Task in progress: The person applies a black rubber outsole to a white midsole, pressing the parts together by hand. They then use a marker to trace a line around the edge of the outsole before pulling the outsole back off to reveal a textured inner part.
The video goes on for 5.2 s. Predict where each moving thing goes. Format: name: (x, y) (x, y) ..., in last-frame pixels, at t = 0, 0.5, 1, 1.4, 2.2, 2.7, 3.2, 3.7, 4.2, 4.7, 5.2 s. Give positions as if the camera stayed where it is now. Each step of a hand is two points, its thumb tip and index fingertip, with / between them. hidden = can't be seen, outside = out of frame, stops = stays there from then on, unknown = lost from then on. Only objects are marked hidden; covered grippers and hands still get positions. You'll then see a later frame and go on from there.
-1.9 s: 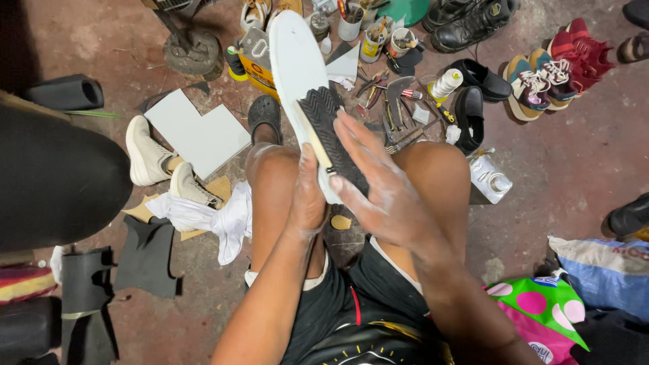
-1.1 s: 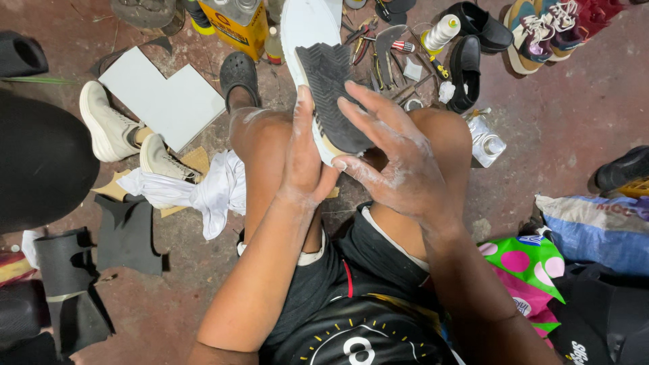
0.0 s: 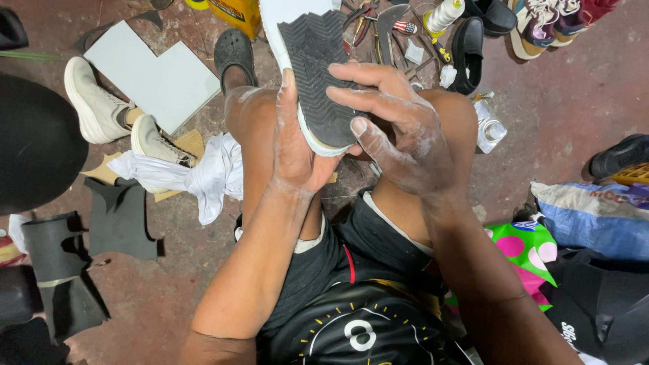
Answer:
white midsole: (299, 46) (299, 46) (300, 26) (298, 41) (310, 50) (310, 36) (272, 56) (300, 49) (310, 57) (305, 58) (326, 63)
black rubber heel outsole piece: (319, 79) (325, 86) (328, 96) (323, 117) (341, 117) (333, 98) (301, 134) (329, 124) (338, 121) (337, 120) (345, 121)
left hand: (283, 77)/(326, 62) (268, 90)/(334, 60) (274, 95)/(337, 69) (272, 129)/(328, 69) (290, 125)/(336, 104) (287, 119)/(323, 87) (292, 153)/(312, 109) (315, 126)/(316, 96) (319, 91)/(321, 80) (312, 95)/(313, 78) (344, 95)/(325, 68)
right hand: (355, 122)/(334, 96) (367, 140)/(341, 112) (364, 162)/(343, 131) (363, 176)/(340, 151) (367, 181)/(353, 143) (353, 166)/(389, 106) (329, 201)/(385, 135) (363, 177)/(398, 123) (369, 169)/(392, 113) (368, 168)/(391, 108) (364, 145)/(352, 115)

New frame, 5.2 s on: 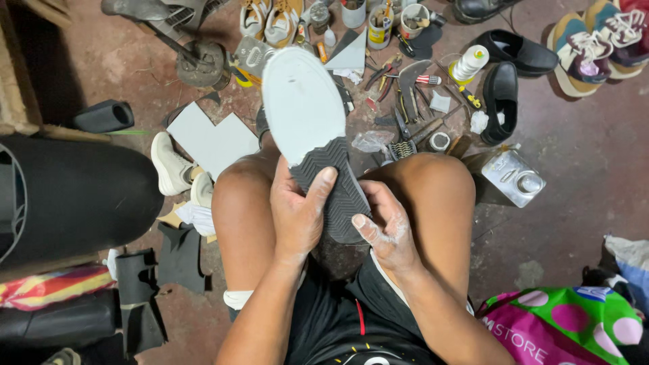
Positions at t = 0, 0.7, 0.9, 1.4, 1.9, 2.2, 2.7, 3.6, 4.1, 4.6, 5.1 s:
white midsole: (316, 142) (325, 114) (328, 113) (321, 121) (305, 139) (299, 144) (301, 149) (308, 148) (306, 159) (309, 160) (316, 160)
black rubber heel outsole piece: (335, 191) (346, 156) (341, 154) (332, 160) (327, 168) (324, 172) (326, 176) (331, 202) (331, 210) (334, 209) (338, 206)
left hand: (330, 171)/(317, 145) (301, 142)/(329, 129) (311, 141)/(353, 136) (294, 146)/(341, 141) (293, 156)/(335, 146) (290, 161)/(333, 152) (291, 164)/(338, 156) (313, 223)/(341, 158) (300, 198)/(310, 154) (299, 186)/(314, 151) (320, 181)/(314, 158)
right hand: (350, 214)/(348, 181) (374, 182)/(354, 168) (368, 178)/(352, 169) (356, 189)/(354, 175) (332, 211)/(349, 170) (326, 227)/(347, 175) (325, 232)/(346, 180) (349, 241)/(363, 197) (350, 244)/(370, 205) (352, 247)/(377, 208) (357, 239)/(366, 203)

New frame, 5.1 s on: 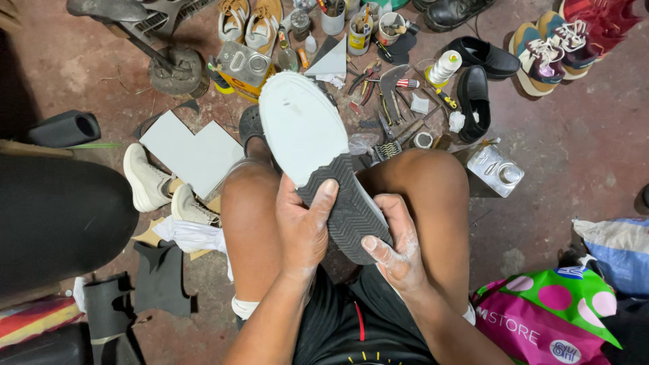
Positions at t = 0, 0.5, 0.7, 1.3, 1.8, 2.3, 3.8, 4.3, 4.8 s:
white midsole: (322, 164) (330, 157) (329, 146) (322, 161) (298, 168) (304, 158) (299, 162) (324, 157) (326, 162)
black rubber heel outsole piece: (347, 209) (350, 205) (349, 191) (336, 184) (309, 206) (331, 183) (328, 209) (348, 201) (349, 205)
left hand: (331, 184)/(322, 162) (340, 171)/(325, 149) (336, 157)/(322, 144) (328, 153)/(330, 147) (292, 185)/(302, 173) (319, 164)/(325, 160) (330, 198)/(310, 173) (310, 207)/(328, 166) (309, 212)/(324, 171)
right hand: (368, 240)/(370, 205) (371, 227)/(359, 202) (370, 215)/(353, 194) (352, 207)/(341, 196) (316, 283)/(350, 203) (338, 239)/(360, 184) (356, 255)/(366, 200) (378, 244)/(372, 191) (377, 249)/(378, 194)

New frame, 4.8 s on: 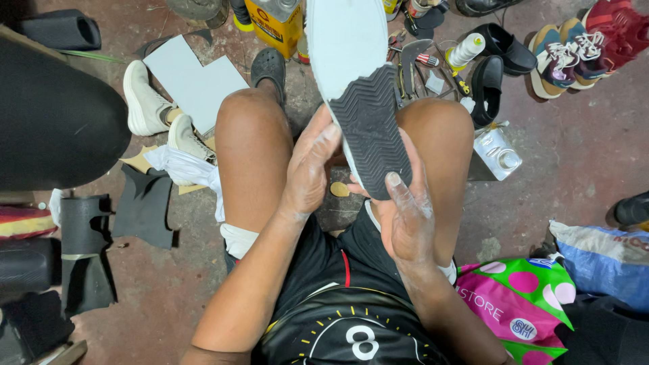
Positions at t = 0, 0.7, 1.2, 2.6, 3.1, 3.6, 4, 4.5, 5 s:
white midsole: (357, 83) (334, 86) (351, 88) (340, 100) (344, 109) (376, 111) (363, 101) (268, 70) (274, 56)
black rubber heel outsole piece: (371, 132) (361, 142) (364, 142) (345, 136) (349, 143) (375, 172) (367, 165) (275, 119) (291, 93)
pale grey insole: hidden hidden hidden hidden hidden hidden hidden (420, 152) (411, 125)
left hand: (334, 127)/(352, 95) (356, 119)/(341, 101) (371, 112)/(354, 91) (343, 99)/(346, 106) (347, 105)/(351, 109) (388, 148)/(381, 116) (376, 136)/(356, 108) (270, 98)/(261, 93) (302, 78)/(283, 59)
right hand: (393, 177)/(397, 133) (383, 185)/(390, 145) (387, 175)/(379, 140) (395, 161)/(350, 159) (371, 184)/(353, 162) (384, 233)/(384, 182) (508, 213)/(501, 161) (430, 171)/(433, 166) (417, 130)/(428, 130)

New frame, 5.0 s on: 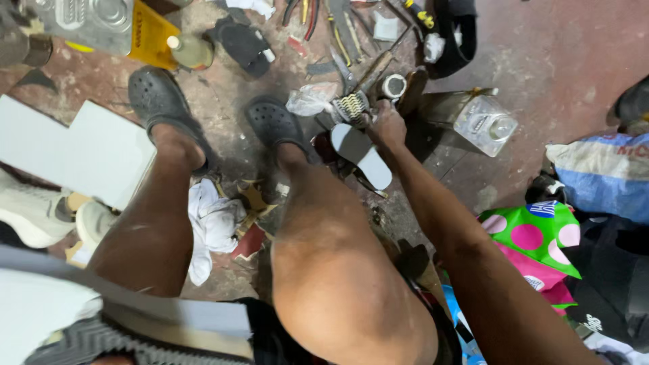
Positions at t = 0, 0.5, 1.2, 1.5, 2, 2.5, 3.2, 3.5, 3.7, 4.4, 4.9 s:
white midsole: (71, 309) (160, 232) (240, 276) (259, 298) (272, 281) (280, 287) (263, 338) (265, 336) (263, 347) (283, 353) (276, 329)
black rubber heel outsole piece: (132, 347) (211, 290) (268, 336) (280, 354) (284, 338) (278, 341) outside outside outside outside outside
black rubber forefoot outsole piece: (350, 106) (357, 111) (422, 122) (438, 192) (268, 234) (243, 338) (266, 323) (273, 329) (288, 340) (306, 350) (295, 275)
left hand: (138, 313)/(104, 268) (201, 265)/(170, 228) (266, 314)/(249, 267) (282, 331)/(265, 277) (294, 314)/(279, 267) (294, 320)/(279, 274) (282, 353)/(281, 305) (279, 362)/(275, 302) outside/(263, 309) outside/(270, 325) (277, 360)/(288, 314)
right hand: (364, 114)/(377, 108) (364, 112)/(373, 96) (437, 148)/(436, 128) (481, 182)/(478, 168) (311, 233)/(307, 198) (287, 330)/(281, 310) (319, 323)/(207, 329) (321, 333)/(215, 336) (315, 331)/(239, 344) (330, 340)/(273, 344) (398, 325)/(318, 262)

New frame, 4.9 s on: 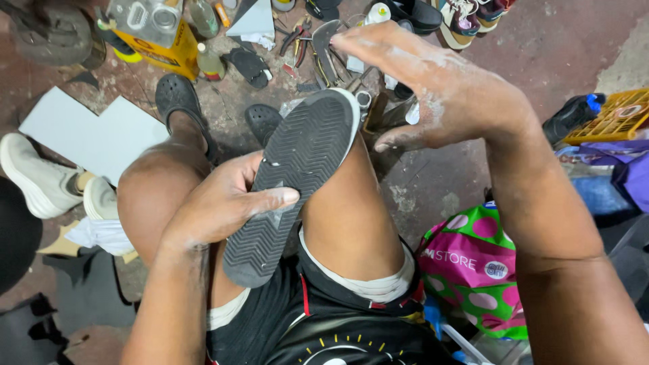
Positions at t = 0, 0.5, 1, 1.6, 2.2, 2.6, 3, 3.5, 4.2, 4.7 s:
white midsole: (294, 180) (320, 217) (304, 214) (299, 220) (303, 219) (303, 218) (301, 217) (298, 211) (299, 212) (288, 216)
black rubber heel outsole piece: (264, 228) (301, 266) (270, 258) (294, 235) (298, 233) (296, 231) (293, 229) (289, 228) (287, 228) (276, 230)
black rubber forefoot outsole piece: (312, 137) (337, 183) (328, 189) (326, 194) (333, 194) (332, 194) (327, 194) (333, 184) (330, 190) (323, 189)
left hand: (293, 198)/(303, 178) (326, 242)/(317, 209) (308, 231)/(286, 196) (315, 243)/(272, 197) (316, 241)/(280, 191) (314, 239)/(279, 187) (319, 237)/(281, 186) (315, 237)/(278, 185) (319, 233)/(282, 183) (311, 233)/(276, 185)
right hand: (384, 157)/(340, 42) (369, 225)/(347, 135) (351, 220)/(308, 165) (348, 229)/(305, 174) (347, 231)/(313, 171) (343, 231)/(314, 169) (334, 236)/(310, 167) (371, 225)/(344, 141) (367, 209)/(348, 142) (345, 184)/(337, 142)

